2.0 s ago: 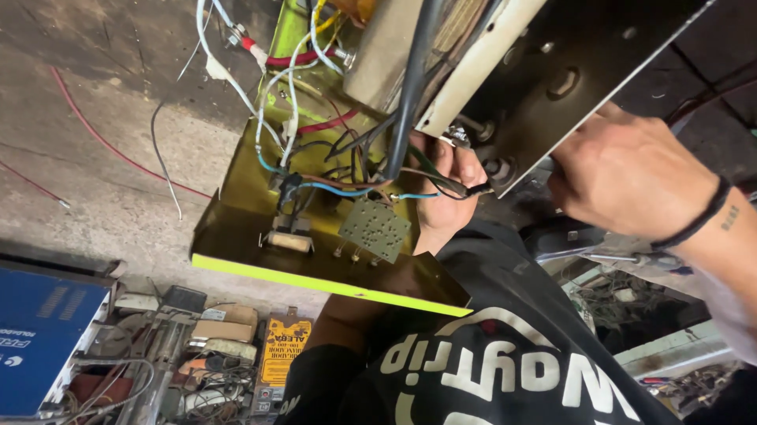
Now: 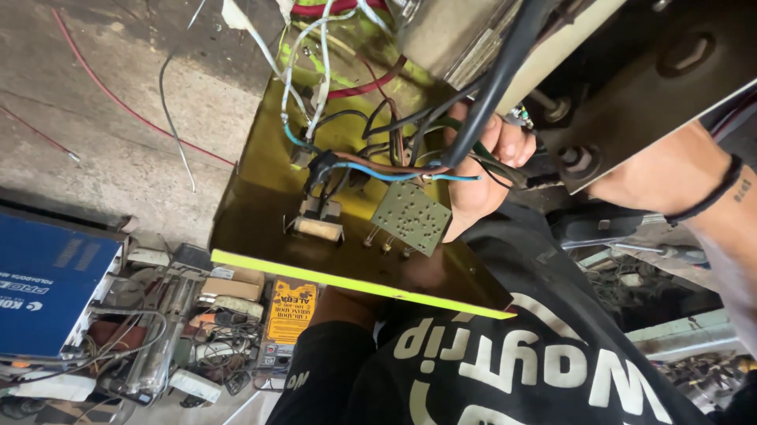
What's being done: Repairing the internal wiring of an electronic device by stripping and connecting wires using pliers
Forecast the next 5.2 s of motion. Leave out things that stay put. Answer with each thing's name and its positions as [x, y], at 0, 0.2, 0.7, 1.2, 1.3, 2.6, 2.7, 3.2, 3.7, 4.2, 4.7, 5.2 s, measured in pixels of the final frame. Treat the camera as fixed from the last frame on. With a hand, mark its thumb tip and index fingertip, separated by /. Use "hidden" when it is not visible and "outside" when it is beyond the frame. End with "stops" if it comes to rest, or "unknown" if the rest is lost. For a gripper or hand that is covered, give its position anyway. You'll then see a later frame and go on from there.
blue-handled cutting pliers: [519, 118] [512, 114] [495, 111] [558, 133] [559, 134] [609, 118] [622, 113] [686, 129] [686, 129] hidden hidden hidden
short white-sleeved wire: hidden hidden hidden [479, 98] [481, 99] [487, 120] [491, 120] [480, 151] [478, 130] [471, 100] hidden hidden
left hand: [496, 119]/[492, 143] [486, 114]/[480, 133] [479, 118]/[476, 118] [475, 111]/[484, 93] [476, 112]/[486, 93] [485, 126]/[493, 139] [489, 129]/[487, 136] [562, 416]/[564, 389] [244, 102]/[260, 113] [381, 113]/[408, 73] [375, 93]/[449, 72] [331, 66]/[437, 64]
right hand: [700, 148]/[699, 133] [601, 154]/[599, 141] [548, 150]/[550, 155] [571, 172]/[529, 129] [571, 171]/[534, 128] [618, 163]/[615, 100] [624, 157]/[633, 95] [581, 189]/[582, 153] [497, 147]/[491, 133] [493, 121]/[496, 111] [499, 103]/[503, 95] [484, 90]/[488, 116]

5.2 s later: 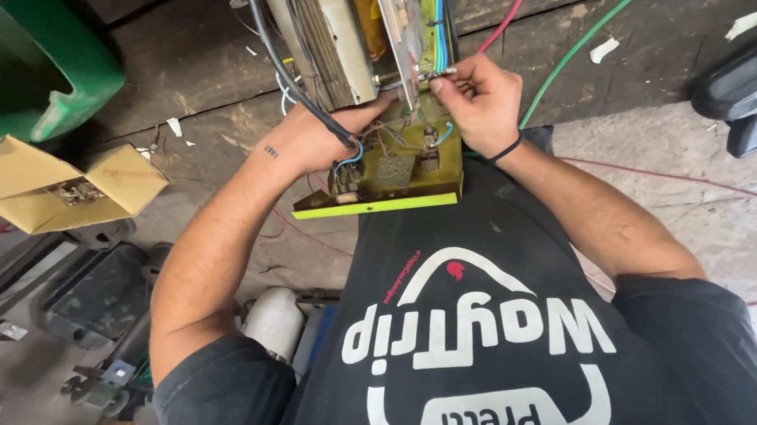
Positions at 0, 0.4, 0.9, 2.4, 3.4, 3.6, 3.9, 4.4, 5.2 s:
left hand: [347, 131]/[394, 92] [352, 127]/[393, 91] [353, 128]/[391, 92] [350, 136]/[394, 93] [362, 124]/[393, 94] [366, 119]/[394, 94] [366, 126]/[391, 94] [359, 131]/[392, 96] [360, 131]/[395, 95]
right hand: [434, 79]/[453, 88] [424, 80]/[438, 85] [438, 78]/[452, 71] [425, 89]/[432, 85] [414, 97]/[426, 93] [417, 94]/[430, 91] [426, 104]/[432, 86] [419, 107]/[420, 92] [421, 102]/[432, 95]

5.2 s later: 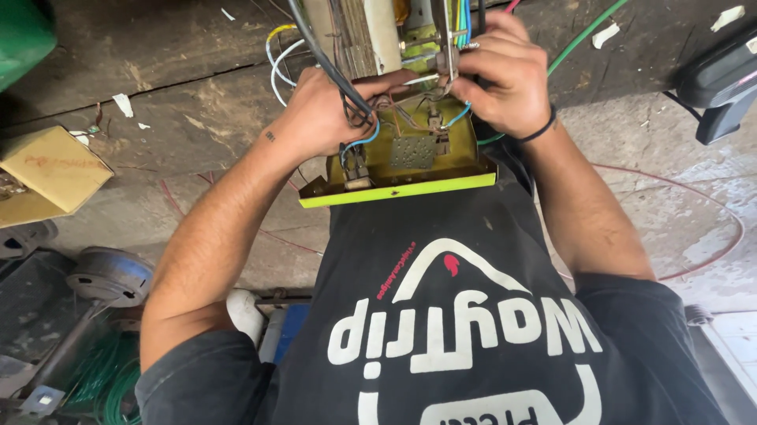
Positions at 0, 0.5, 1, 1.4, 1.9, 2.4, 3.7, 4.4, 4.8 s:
blue-handled cutting pliers: hidden hidden hidden [532, 126] [513, 113] [513, 115] [505, 100] [501, 116] [487, 110]
short white-sleeved wire: [422, 79] [422, 78] [434, 72] [432, 75] [434, 69] [433, 69] [442, 68] hidden hidden
left hand: [364, 110]/[408, 69] [366, 111]/[407, 71] [381, 113]/[418, 67] [376, 117]/[417, 71] [361, 115]/[415, 69] [367, 129]/[386, 107] [381, 122]/[401, 113] [377, 107]/[384, 116] [360, 107]/[377, 107]

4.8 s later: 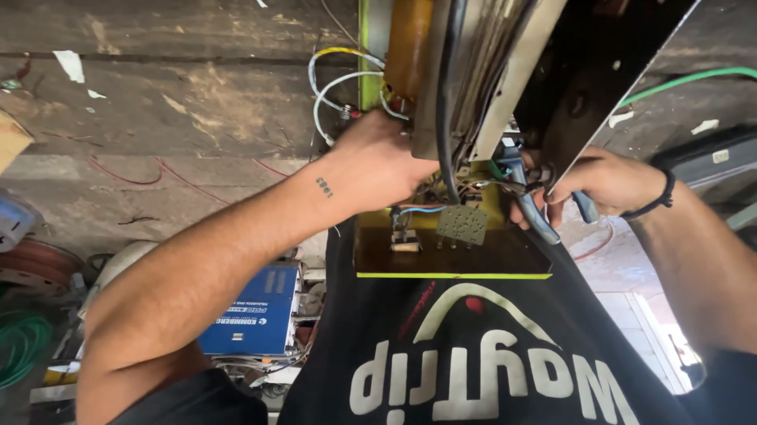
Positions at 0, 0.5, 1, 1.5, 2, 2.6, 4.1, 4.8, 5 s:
blue-handled cutting pliers: [532, 189] [531, 183] [533, 173] [533, 177] [540, 180] [540, 184] hidden [633, 112] [633, 112]
left hand: [406, 153]/[426, 159] [419, 147]/[423, 171] [428, 142]/[439, 151] [409, 157]/[414, 178] [464, 143]/[452, 149] [473, 128]/[432, 164] [429, 155]/[469, 130] [431, 150]/[478, 136] [397, 158]/[481, 132]
right hand: [551, 207]/[536, 218] [556, 191]/[540, 199] [544, 195]/[534, 189] [558, 194]/[546, 212] [554, 195]/[548, 203] [554, 195]/[551, 210] [585, 154]/[577, 153] [510, 143]/[514, 139] [505, 141]/[503, 137]

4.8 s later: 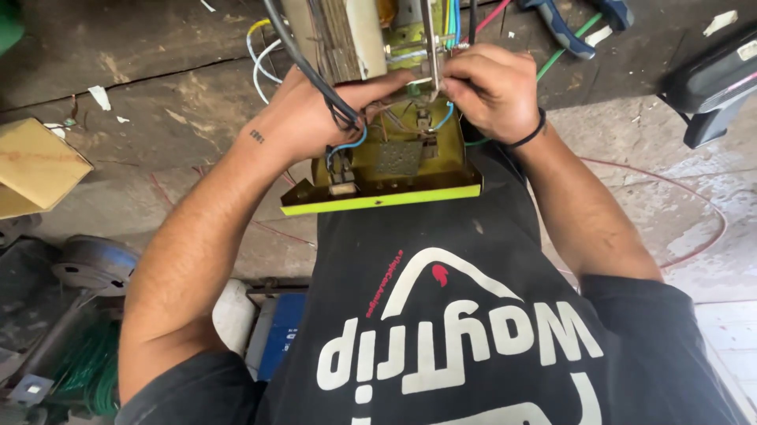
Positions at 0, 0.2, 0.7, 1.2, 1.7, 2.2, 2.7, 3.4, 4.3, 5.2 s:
blue-handled cutting pliers: [570, 17] [570, 17] [570, 17] [570, 17] [570, 17] [560, 1] outside [474, 77] [465, 86] [470, 62]
left hand: [369, 101]/[405, 74] [343, 117]/[407, 70] [350, 128]/[398, 68] [320, 152]/[329, 115] [480, 248]/[486, 231] [481, 150]/[475, 116] [464, 163]/[448, 135] [465, 136]/[463, 148] [471, 136]/[455, 138] [448, 139]/[449, 140]
right hand: [438, 75]/[444, 71] [438, 76]/[436, 73] [469, 96]/[465, 81] [448, 108]/[453, 96] [466, 117]/[480, 108] [543, 66]/[549, 46] [598, 38]/outside [506, 113]/[470, 81] [489, 125]/[459, 83] [486, 76]/[480, 57]

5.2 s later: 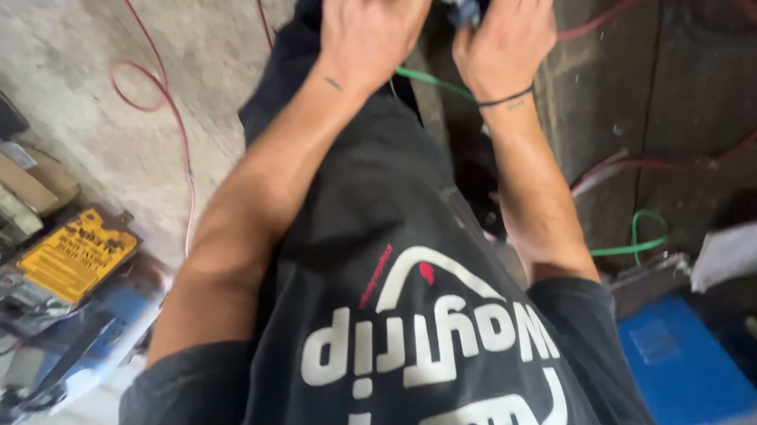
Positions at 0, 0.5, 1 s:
blue-handled cutting pliers: [465, 12] [465, 1] outside
left hand: [412, 2]/outside outside outside

